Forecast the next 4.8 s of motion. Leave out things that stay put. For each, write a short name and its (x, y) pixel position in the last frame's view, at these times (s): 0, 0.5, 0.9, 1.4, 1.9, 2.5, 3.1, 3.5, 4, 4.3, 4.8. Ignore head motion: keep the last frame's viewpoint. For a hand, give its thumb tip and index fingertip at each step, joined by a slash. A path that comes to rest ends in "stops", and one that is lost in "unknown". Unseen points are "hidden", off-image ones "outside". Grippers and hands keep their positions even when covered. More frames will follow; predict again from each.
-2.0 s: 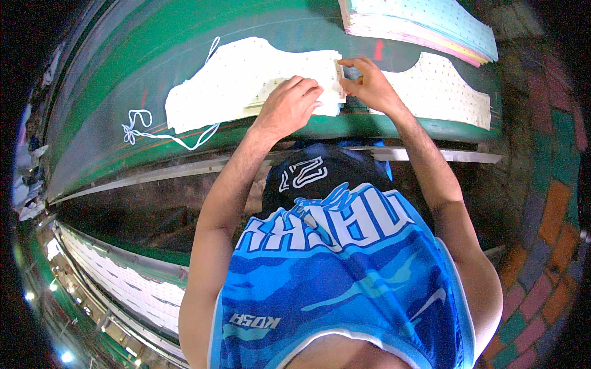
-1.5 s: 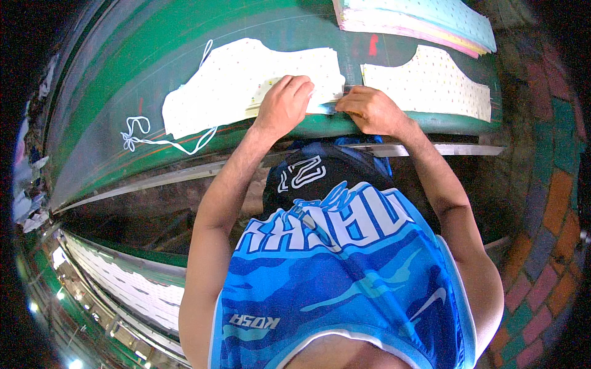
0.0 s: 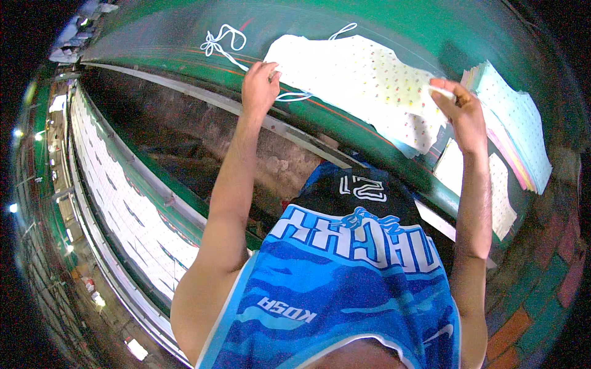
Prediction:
left hand: (281, 75)/(276, 66) (276, 73)/(273, 60) (280, 65)/(280, 58) (271, 50)/(271, 49) (269, 62)/(260, 54) (340, 99)/(348, 107) (273, 49)/(275, 47) (264, 49)/(256, 47) (266, 58)/(269, 48) (266, 59)/(264, 47) (267, 58)/(264, 44)
right hand: (434, 94)/(431, 85) (427, 116)/(426, 107) (431, 113)/(427, 103) (424, 117)/(422, 107) (420, 120)/(419, 109) (421, 107)/(423, 89) (432, 83)/(432, 62) (426, 105)/(428, 86) (417, 135)/(420, 114) (415, 135)/(421, 115) (412, 138)/(421, 116)

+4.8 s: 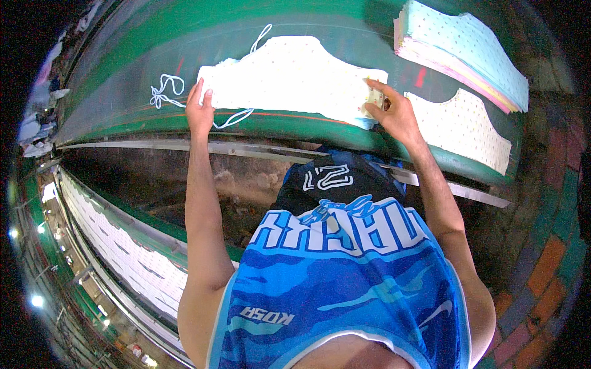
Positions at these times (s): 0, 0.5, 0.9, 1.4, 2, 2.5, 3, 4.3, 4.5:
bunch of cream printed fabric pieces: (289, 76) (299, 76) (300, 74) (298, 75) (290, 73) (280, 71) (264, 70) (299, 78) (292, 78)
left hand: (210, 89)/(203, 77) (208, 87)/(198, 73) (364, 106)/(366, 86) (363, 94)/(362, 87) (354, 89)/(355, 75) (346, 81)/(343, 78) (325, 81)/(324, 75) (371, 96)/(371, 88) (363, 95)/(361, 86)
right hand: (368, 107)/(368, 82) (369, 101)/(366, 78) (374, 88)/(377, 60) (383, 118)/(378, 108) (381, 107)/(376, 101) (371, 99)/(361, 94) (329, 75)/(326, 68) (397, 121)/(388, 114) (380, 108)/(369, 96)

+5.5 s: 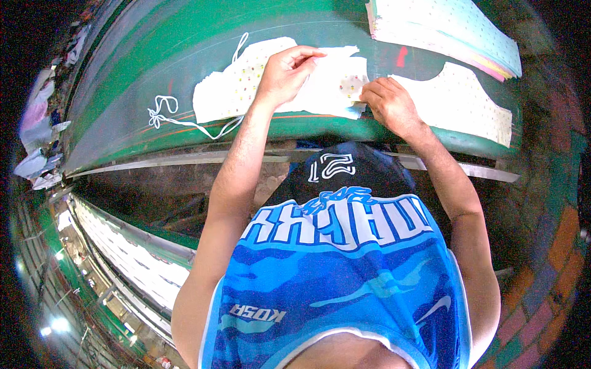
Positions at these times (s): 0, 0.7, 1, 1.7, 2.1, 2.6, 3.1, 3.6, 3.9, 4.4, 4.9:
bunch of cream printed fabric pieces: (259, 74) (267, 78) (267, 77) (262, 73) (266, 76) (259, 75) (259, 74) (269, 77) (267, 75) (259, 74) (279, 74)
left hand: (315, 62)/(323, 56) (336, 88)/(337, 76) (330, 77)/(329, 70) (326, 70)/(336, 68) (338, 89)/(342, 80) (320, 66)/(324, 64) (320, 67)/(328, 65) (338, 81)/(342, 69) (340, 86)/(341, 65) (322, 69)/(323, 46) (282, 38)/(280, 15)
right hand: (372, 104)/(366, 97) (359, 93)/(337, 77) (354, 86)/(338, 70) (371, 106)/(363, 99) (360, 90)/(355, 81) (356, 95)/(351, 86) (367, 101)/(358, 93) (370, 98)/(358, 87) (354, 85)/(344, 74) (352, 71)/(347, 67) (339, 74)/(332, 75)

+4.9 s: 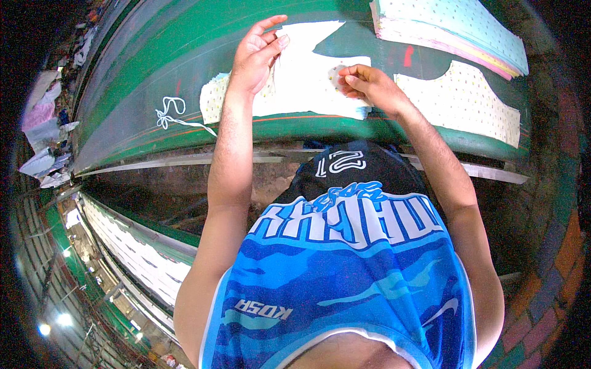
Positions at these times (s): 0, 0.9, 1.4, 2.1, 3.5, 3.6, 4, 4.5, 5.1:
left hand: (287, 39)/(285, 16) (349, 122)/(357, 115) (325, 99)/(336, 95) (354, 104)/(352, 82) (346, 76)/(345, 76) (346, 76)/(345, 76) (345, 78)/(346, 77) (344, 77)/(344, 77) (336, 75)/(336, 77)
right hand: (346, 74)/(339, 74) (348, 70)/(355, 77) (358, 79)/(359, 78) (357, 79)/(356, 77) (370, 81)/(372, 73) (370, 82)/(369, 69) (362, 80)/(361, 71) (349, 80)/(358, 78) (359, 73)/(366, 71)

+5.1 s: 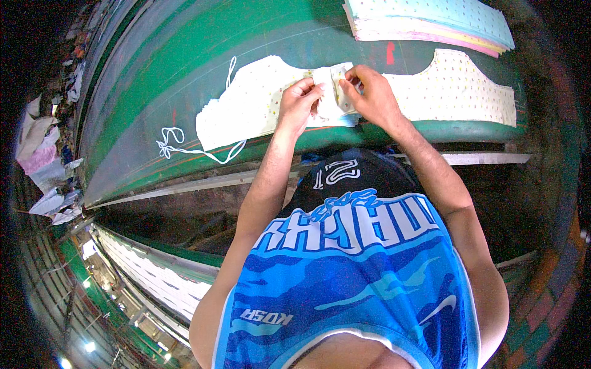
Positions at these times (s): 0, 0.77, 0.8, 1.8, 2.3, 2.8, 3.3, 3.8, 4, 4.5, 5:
bunch of cream printed fabric pieces: (267, 95) (258, 100) (258, 100) (202, 102) (241, 70) (280, 96) (276, 96) (279, 92) (274, 95) stops
left hand: (322, 85)/(323, 87) (286, 89)/(291, 73) (287, 89)/(291, 73) (200, 135)/(199, 116) (173, 119)/(175, 114) (205, 125)/(196, 121) (205, 128)/(197, 125) (286, 120)/(285, 109) (339, 115)/(339, 105) (328, 103)/(330, 96) (338, 102)/(334, 92)
right hand: (343, 81)/(351, 76) (356, 95)/(349, 79) (357, 94)/(350, 79) (179, 100)/(186, 99) (283, 18)/(283, 17) (351, 85)/(351, 72) (350, 90)/(351, 68) (357, 96)/(355, 63) (358, 94)/(356, 64) (365, 98)/(361, 85) (363, 106)/(361, 98)

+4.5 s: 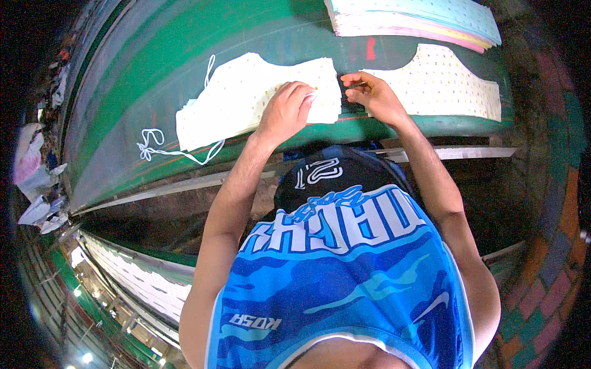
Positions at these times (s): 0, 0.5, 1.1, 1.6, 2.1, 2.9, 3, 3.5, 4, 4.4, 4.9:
bunch of cream printed fabric pieces: (253, 94) (252, 94) (253, 93) (242, 93) (235, 91) (248, 92) (249, 92) (249, 92) (239, 93) stops
left hand: (309, 99)/(311, 92) (320, 98)/(315, 87) (328, 109)/(319, 95) (292, 72)/(297, 76) (291, 65)/(293, 73) (329, 85)/(306, 93) (331, 85)/(308, 94) (327, 89)/(314, 86) (298, 65)/(303, 69) (313, 78)/(305, 88) (306, 78)/(297, 78)
right hand: (347, 93)/(343, 80) (345, 101)/(343, 93) (342, 94)/(337, 91) (330, 92)/(328, 86) (340, 104)/(334, 99) (347, 101)/(338, 95) (348, 102)/(337, 95) (324, 83)/(310, 73) (351, 109)/(338, 100) (353, 102)/(342, 98) (317, 75)/(304, 63)

